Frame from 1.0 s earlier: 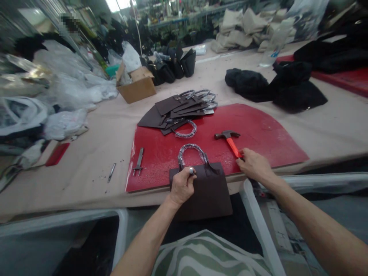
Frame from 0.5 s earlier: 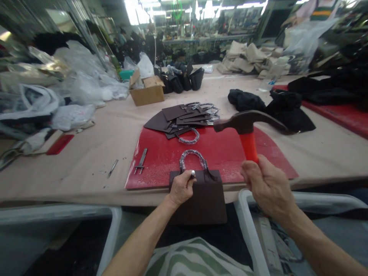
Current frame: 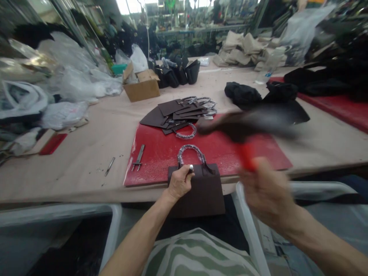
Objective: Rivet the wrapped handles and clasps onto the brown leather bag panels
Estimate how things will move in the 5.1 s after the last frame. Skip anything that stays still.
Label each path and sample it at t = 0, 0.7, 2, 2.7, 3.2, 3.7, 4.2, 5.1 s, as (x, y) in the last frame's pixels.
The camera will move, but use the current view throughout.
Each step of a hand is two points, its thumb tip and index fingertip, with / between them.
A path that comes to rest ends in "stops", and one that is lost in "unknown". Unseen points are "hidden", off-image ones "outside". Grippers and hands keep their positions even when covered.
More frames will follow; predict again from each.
claw hammer with orange and black handle: (238, 154) (229, 160) (229, 160) (224, 157) (247, 144) (288, 151) (230, 159) (229, 159)
flat dark steel chisel punch: (191, 169) (188, 171) (190, 168) (195, 167) (196, 166) (195, 167) (194, 167) (113, 151)
left hand: (191, 172)/(194, 170) (191, 172)/(193, 170) (194, 171)/(197, 169) (196, 171)/(198, 169) (195, 171)/(197, 169) (195, 171)/(197, 169) (195, 172)/(197, 170) (116, 156)/(116, 157)

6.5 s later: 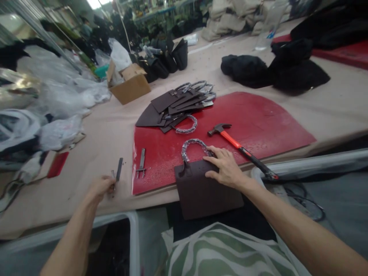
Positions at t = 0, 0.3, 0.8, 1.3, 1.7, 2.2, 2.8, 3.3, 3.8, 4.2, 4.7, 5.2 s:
claw hammer with orange and black handle: (239, 146) (239, 146) (239, 146) (239, 146) (241, 147) (257, 137) (247, 176) (243, 145) (237, 143) stops
brown leather bag panel with wrapped handle: (208, 188) (208, 188) (208, 188) (208, 188) (208, 188) (208, 188) (208, 188) (208, 188) (208, 188) (207, 186) (125, 218) (16, 260)
slim round silver hole punch: (113, 179) (154, 163) (195, 162) (200, 163) (201, 164) (202, 165) (201, 165) (202, 166) (180, 160) (131, 164) (121, 174) (125, 172)
left hand: (117, 178)/(113, 180) (158, 167)/(154, 163) (197, 164)/(195, 163) (199, 166)/(202, 166) (200, 167)/(203, 166) (201, 167)/(205, 166) (202, 168)/(205, 166) (201, 168)/(204, 166) (179, 159)/(179, 159) (136, 167)/(137, 165) (135, 174)/(135, 169) (133, 175)/(135, 171)
right hand: (206, 173)/(203, 159) (206, 175)/(203, 158) (206, 177)/(204, 159) (211, 170)/(207, 156) (244, 152)/(246, 151) (249, 150)/(256, 160) (255, 176)/(264, 183) (236, 154)/(236, 149) (213, 170)/(212, 156) (212, 158)/(215, 159) unknown

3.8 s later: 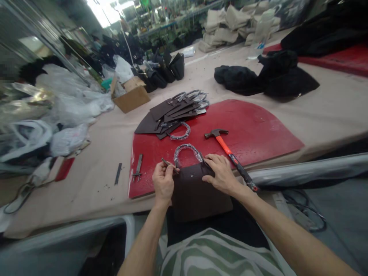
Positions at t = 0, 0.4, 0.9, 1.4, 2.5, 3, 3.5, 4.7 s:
brown leather bag panel with wrapped handle: (200, 192) (198, 191) (112, 235) (63, 260) stops
brown leather bag panel with wrapped handle and clasp: (163, 110) (163, 110) (163, 110) (163, 110) hidden hidden hidden (190, 165)
slim round silver hole punch: (170, 165) (134, 166) (136, 167) (139, 170) (122, 172) (122, 175) (120, 180) (112, 180)
left hand: (171, 164)/(171, 164) (133, 171)/(134, 169) (132, 178)/(132, 173) (130, 179)/(132, 175) (116, 177)/(115, 176) (114, 178)/(114, 178) (110, 180)/(113, 180) (112, 176)/(112, 173)
right hand: (204, 175)/(203, 160) (202, 163)/(205, 164) unknown

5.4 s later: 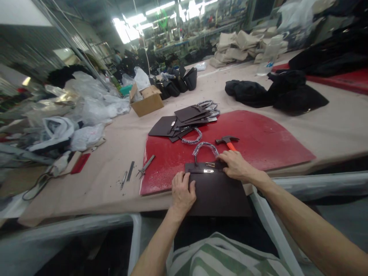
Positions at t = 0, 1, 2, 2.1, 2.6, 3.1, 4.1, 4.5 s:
brown leather bag panel with wrapped handle and clasp: (216, 190) (211, 192) (214, 183) (213, 181) (213, 182) (214, 187) stops
two-pronged steel punch: (147, 166) (147, 166) (147, 166) (147, 166) (147, 166) (147, 166) (144, 166) (169, 172)
left hand: (192, 181)/(190, 174) (191, 189)/(195, 190) (193, 191)/(196, 196) (193, 192)/(196, 196) (192, 191)/(193, 197) (152, 173)/(152, 174) (148, 170)/(148, 171) (173, 172)/(173, 172)
right hand: (225, 168)/(215, 161) (195, 186)/(193, 170) (193, 179)/(192, 169) (192, 179)/(192, 169) (196, 174)/(192, 169) (196, 175)/(192, 169) stops

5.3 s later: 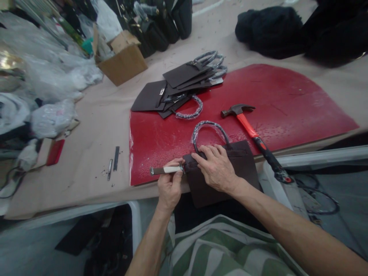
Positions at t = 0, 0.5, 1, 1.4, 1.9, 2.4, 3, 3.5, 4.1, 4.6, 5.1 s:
brown leather bag panel with wrapped handle and clasp: (223, 174) (223, 174) (223, 174) (223, 174) (223, 174) (219, 166) (219, 170) (223, 174) (228, 181) (227, 176) (227, 176)
two-pronged steel punch: (168, 169) (166, 172) (170, 173) (172, 167) (170, 172) (171, 173) (166, 180) (178, 184) (182, 180) (181, 173) (174, 178)
left hand: (180, 170)/(180, 165) (179, 172)/(178, 167) (181, 172)/(181, 167) (183, 166)/(183, 162) (182, 169)/(181, 164) (183, 172)/(182, 165) (179, 178)/(178, 174) (185, 184)/(187, 181) (188, 180)/(187, 178) (190, 173)/(187, 172) (186, 181)/(183, 174)
right hand: (199, 164)/(192, 154) (198, 174)/(191, 156) (198, 171)/(191, 156) (195, 171)/(192, 155) (194, 176)/(192, 154) (193, 170)/(192, 156) (192, 174)/(191, 155) (198, 176)/(191, 155) (197, 182)/(192, 155) (194, 175)/(193, 152) (197, 176)/(193, 154)

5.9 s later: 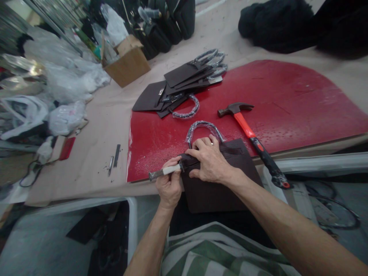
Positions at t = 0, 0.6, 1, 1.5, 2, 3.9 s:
claw hammer with orange and black handle: (253, 138) (253, 138) (253, 138) (253, 138) (253, 138) (234, 163)
two-pronged steel punch: (167, 171) (170, 171) (170, 172) (173, 167) (177, 164) (182, 158)
left hand: (178, 169)/(178, 163) (180, 168)/(181, 164) (180, 168)/(180, 163) (181, 164)/(183, 159) (183, 164)/(185, 161) (184, 164)/(187, 162)
right hand: (190, 174)/(187, 154) (192, 166)/(190, 152) (196, 159)/(197, 160) (195, 158)/(196, 160) (197, 157)/(197, 158) (240, 171)/(252, 177)

